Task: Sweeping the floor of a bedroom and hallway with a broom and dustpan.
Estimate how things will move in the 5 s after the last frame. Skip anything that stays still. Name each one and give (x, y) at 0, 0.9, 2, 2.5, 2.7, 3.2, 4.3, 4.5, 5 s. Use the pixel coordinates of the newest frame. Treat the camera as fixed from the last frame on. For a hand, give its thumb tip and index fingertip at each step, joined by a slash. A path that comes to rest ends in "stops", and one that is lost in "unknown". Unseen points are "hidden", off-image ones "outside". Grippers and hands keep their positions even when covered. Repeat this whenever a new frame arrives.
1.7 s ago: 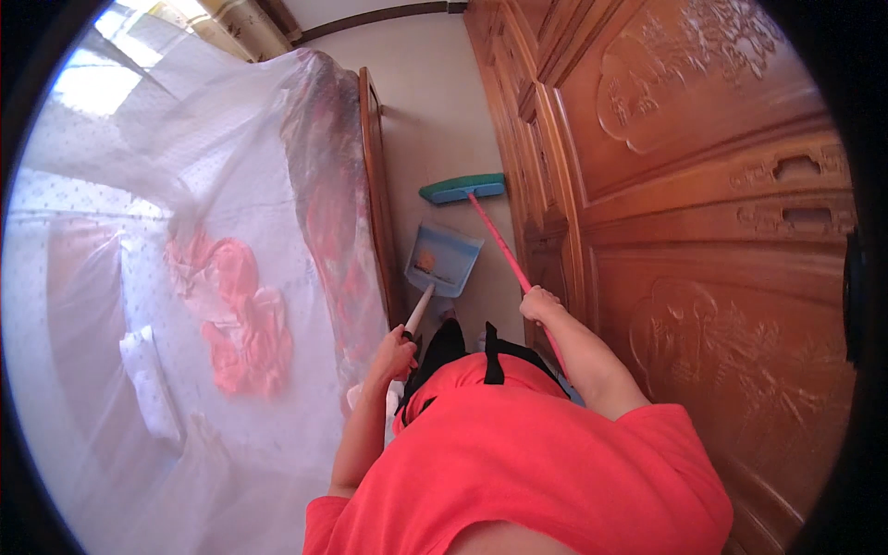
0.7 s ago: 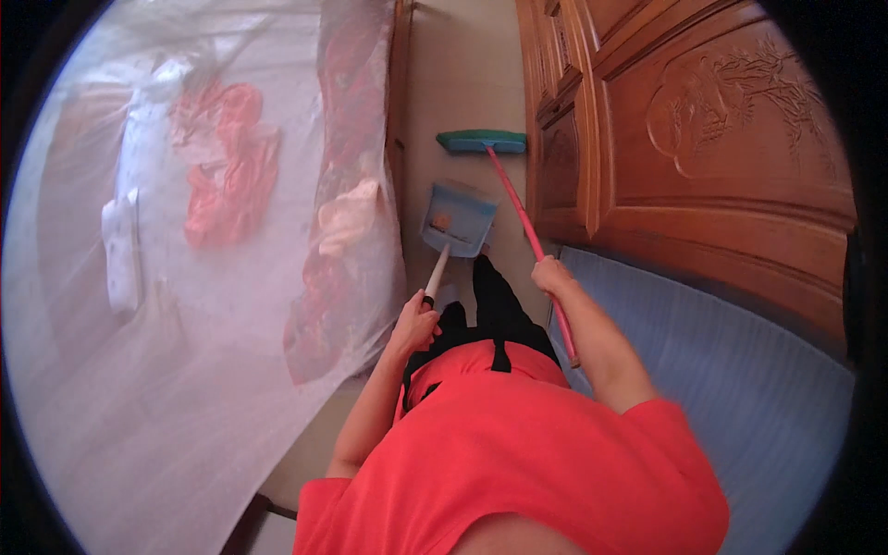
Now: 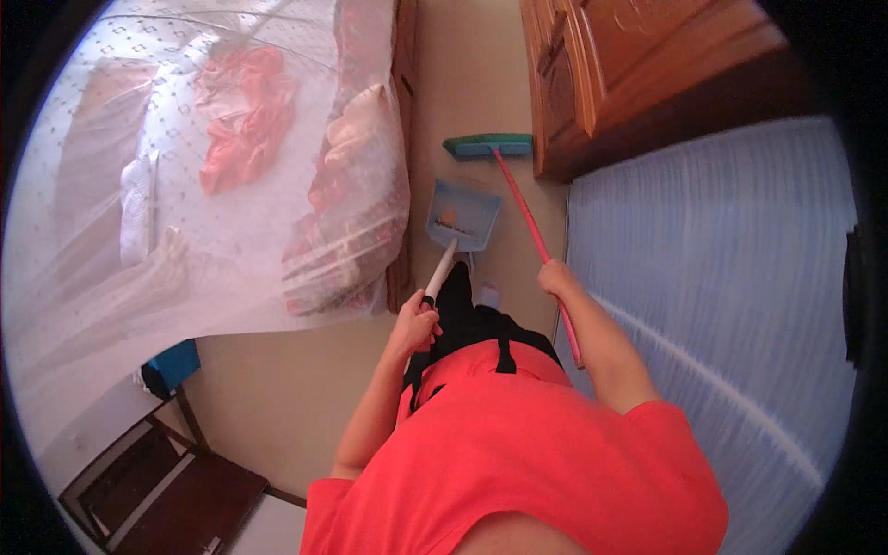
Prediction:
broom with pink handle and blue-green head: (520, 201) (487, 338) (408, 455) (330, 485) (334, 485) (375, 458) (325, 456) (325, 477) (272, 512)
blue dustpan with long white handle: (459, 228) (399, 388) (334, 464) (292, 470) (294, 468) (319, 459) (314, 476) (311, 484) (297, 497)
left hand: (436, 317)/(426, 293) (387, 435)/(388, 423) (334, 492)/(334, 487) (308, 496)/(306, 492) (307, 495)/(305, 489) (316, 488)/(317, 482) (319, 500)/(321, 495) (318, 500)/(320, 499) (313, 515)/(314, 514)
right hand: (545, 273)/(550, 275) (511, 414)/(513, 416) (424, 493)/(427, 495) (359, 515)/(362, 517) (364, 518)/(367, 520) (390, 484)/(395, 488) (355, 481)/(360, 481) (357, 503)/(361, 503) (304, 532)/(308, 532)

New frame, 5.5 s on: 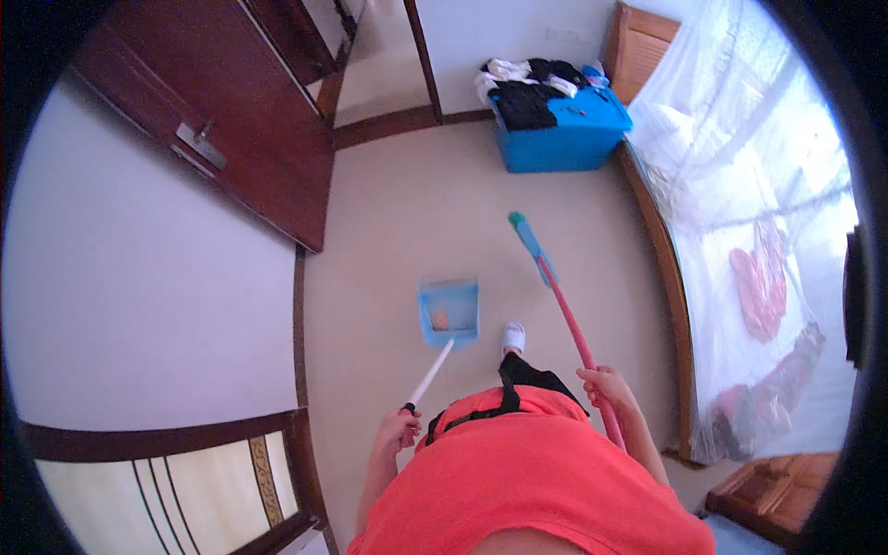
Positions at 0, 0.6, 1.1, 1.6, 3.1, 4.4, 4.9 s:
broom with pink handle and blue-green head: (562, 302) (465, 166) (392, 91) (385, 52) (384, 6) outside outside
blue dustpan with long white handle: (450, 321) (398, 210) (349, 127) (347, 73) (352, 14) outside outside
left hand: (417, 421)/(418, 415) (388, 275)/(392, 273) (339, 163)/(343, 164) (335, 98)/(336, 101) (347, 24)/(346, 27) outside outside
right hand: (582, 372)/(589, 380) (505, 201)/(513, 213) (418, 110)/(429, 114) (397, 60)/(405, 63) (391, 8)/(393, 11) outside outside

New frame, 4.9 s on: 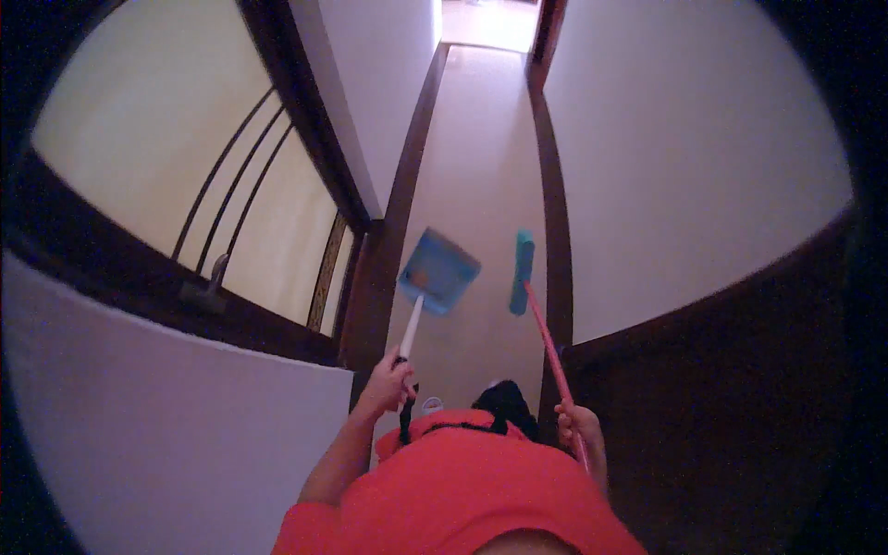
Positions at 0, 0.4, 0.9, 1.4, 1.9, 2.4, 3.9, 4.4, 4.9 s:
broom with pink handle and blue-green head: (542, 327) (564, 213) (545, 108) (527, 58) (520, 35) (514, 12) outside outside outside
blue dustpan with long white handle: (434, 280) (472, 170) (467, 78) (477, 31) (477, 19) (484, 1) outside outside outside
left hand: (410, 364)/(410, 359) (453, 230)/(449, 233) (458, 129)/(453, 126) (463, 59)/(462, 59) (469, 36)/(467, 35) (476, 11)/(472, 12) outside outside outside
right hand: (566, 401)/(562, 411) (582, 257)/(583, 270) (562, 127)/(565, 136) (539, 72)/(543, 78) (530, 40)/(534, 44) (521, 18)/(524, 21) outside/(525, 1) outside outside/(553, 0)

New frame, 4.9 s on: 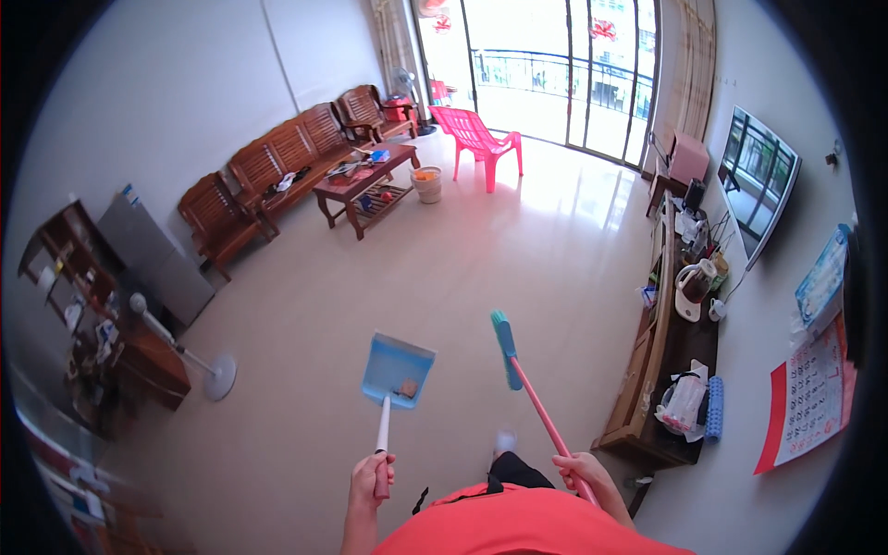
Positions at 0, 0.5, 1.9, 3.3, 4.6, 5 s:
broom with pink handle and blue-green head: (534, 397) (520, 250) (470, 140) (447, 131) (433, 129) (437, 131)
blue dustpan with long white handle: (394, 380) (421, 251) (413, 116) (421, 131) (417, 122) (417, 120)
left hand: (383, 456)/(393, 462) (395, 302)/(402, 309) (403, 136)/(401, 138) (397, 165)/(397, 158) (403, 144)/(401, 144) (405, 141)/(403, 141)
right hand: (557, 458)/(564, 467) (529, 284)/(539, 292) (473, 148)/(477, 152) (450, 135)/(455, 141) (441, 139)/(442, 144) (441, 144)/(443, 148)

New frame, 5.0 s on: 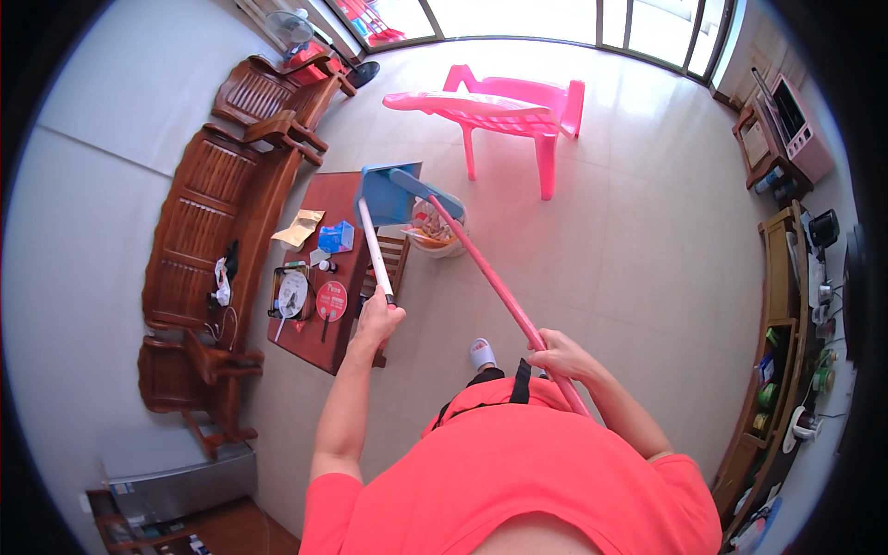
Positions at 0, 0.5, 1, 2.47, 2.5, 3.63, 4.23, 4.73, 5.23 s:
broom with pink handle and blue-green head: (479, 259) (469, 270) (467, 271) (700, 321) (705, 318) (705, 83) outside outside outside
blue dustpan with long white handle: (382, 198) (382, 180) (385, 184) (617, 228) (628, 224) (648, 41) (575, 7) outside outside
left hand: (397, 311)/(385, 297) (387, 305)/(377, 290) (385, 314)/(373, 294) (522, 298)/(528, 301) (537, 288)/(543, 291) (627, 52)/(632, 60) (578, 19)/(582, 25) outside outside
right hand: (532, 361)/(533, 352) (530, 363)/(533, 355) (539, 370)/(542, 364) (677, 402)/(677, 402) (684, 396)/(683, 397) (724, 124)/(724, 128) (662, 21)/(661, 24) outside outside

